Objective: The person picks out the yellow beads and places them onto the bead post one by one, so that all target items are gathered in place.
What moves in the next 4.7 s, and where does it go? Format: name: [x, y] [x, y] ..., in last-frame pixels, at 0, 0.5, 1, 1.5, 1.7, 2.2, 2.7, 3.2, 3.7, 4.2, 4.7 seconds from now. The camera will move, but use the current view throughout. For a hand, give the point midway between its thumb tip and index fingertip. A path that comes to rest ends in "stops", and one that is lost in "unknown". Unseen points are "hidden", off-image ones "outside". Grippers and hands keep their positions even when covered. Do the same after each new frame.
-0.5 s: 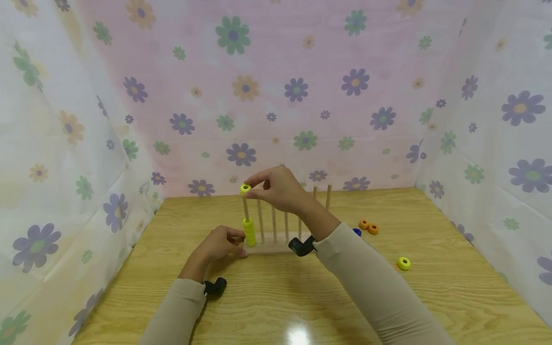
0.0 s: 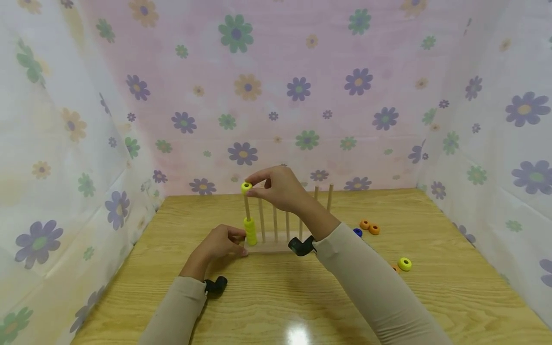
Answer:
yellow bead: [247, 188] [246, 187] [245, 187] [245, 188] [244, 188] [244, 190] [249, 216] stops
right hand: [249, 189] [249, 189] [247, 189] [247, 190] [247, 190] [248, 191] [248, 191] [253, 190] [259, 190] [273, 198] [289, 207]

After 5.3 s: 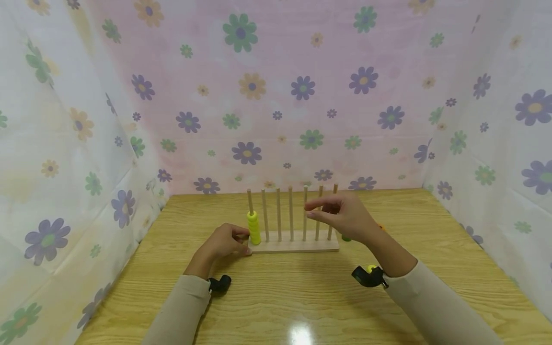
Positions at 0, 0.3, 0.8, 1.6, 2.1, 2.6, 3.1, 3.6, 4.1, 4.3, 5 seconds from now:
yellow bead: [411, 264] [411, 264] [411, 264] [411, 264] [411, 264] [411, 264] [411, 264] [404, 257] [403, 256] stops
right hand: [313, 213] [321, 214] [335, 218] [362, 223] [389, 229] [410, 241] [412, 256] [408, 253] [409, 254] [408, 254] [405, 251]

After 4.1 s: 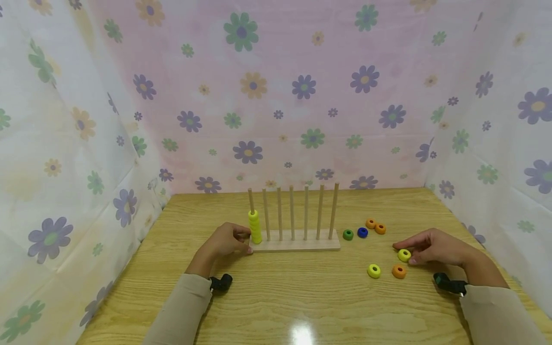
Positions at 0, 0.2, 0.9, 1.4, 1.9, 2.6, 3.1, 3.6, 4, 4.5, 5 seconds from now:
yellow bead: [405, 255] [404, 254] [402, 252] [399, 243] [391, 231] [377, 217] [366, 206] [356, 195] [350, 191] [342, 187] [327, 186]
right hand: [410, 254] [410, 253] [406, 251] [403, 243] [396, 231] [383, 218] [370, 207] [360, 197] [354, 194] [347, 190] [332, 189]

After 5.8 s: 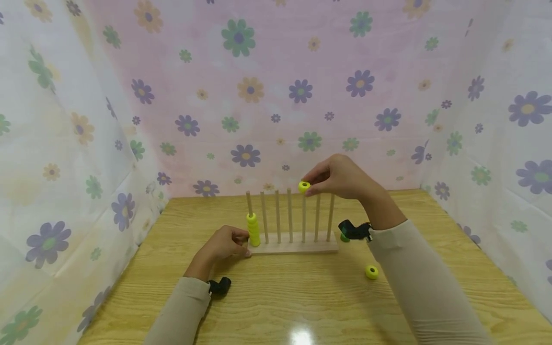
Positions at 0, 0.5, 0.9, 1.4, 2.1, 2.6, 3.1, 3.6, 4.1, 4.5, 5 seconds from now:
yellow bead: [304, 187] [291, 187] [283, 188] [274, 189] [263, 190] [256, 189] [249, 190] stops
right hand: [309, 190] [296, 190] [288, 191] [279, 192] [268, 192] [262, 191] [256, 191] stops

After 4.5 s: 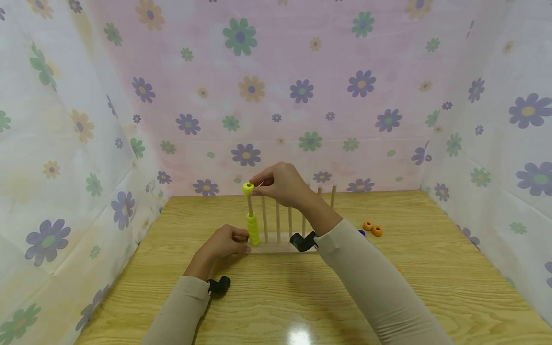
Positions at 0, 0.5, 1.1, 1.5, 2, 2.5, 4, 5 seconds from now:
yellow bead: [248, 189] [248, 189] [251, 211] stops
right hand: [255, 190] [255, 190] [255, 190] [255, 189] [268, 192] [292, 201] [350, 244] [378, 259]

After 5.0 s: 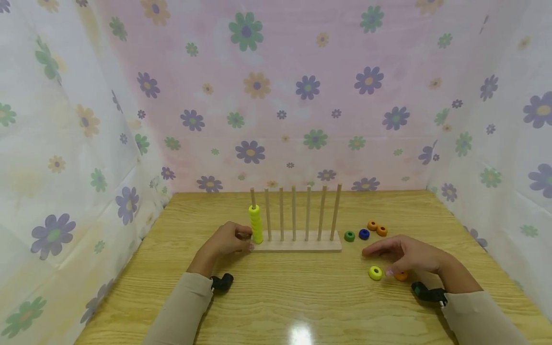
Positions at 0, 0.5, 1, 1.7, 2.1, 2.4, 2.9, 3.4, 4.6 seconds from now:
yellow bead: [375, 273] [375, 273] [374, 273] [372, 268] [370, 259] [370, 254] [367, 245] [361, 235] [345, 222]
right hand: [383, 260] [382, 267] [382, 270] [380, 267] [378, 259] [377, 254] [374, 246] [368, 238] [352, 223]

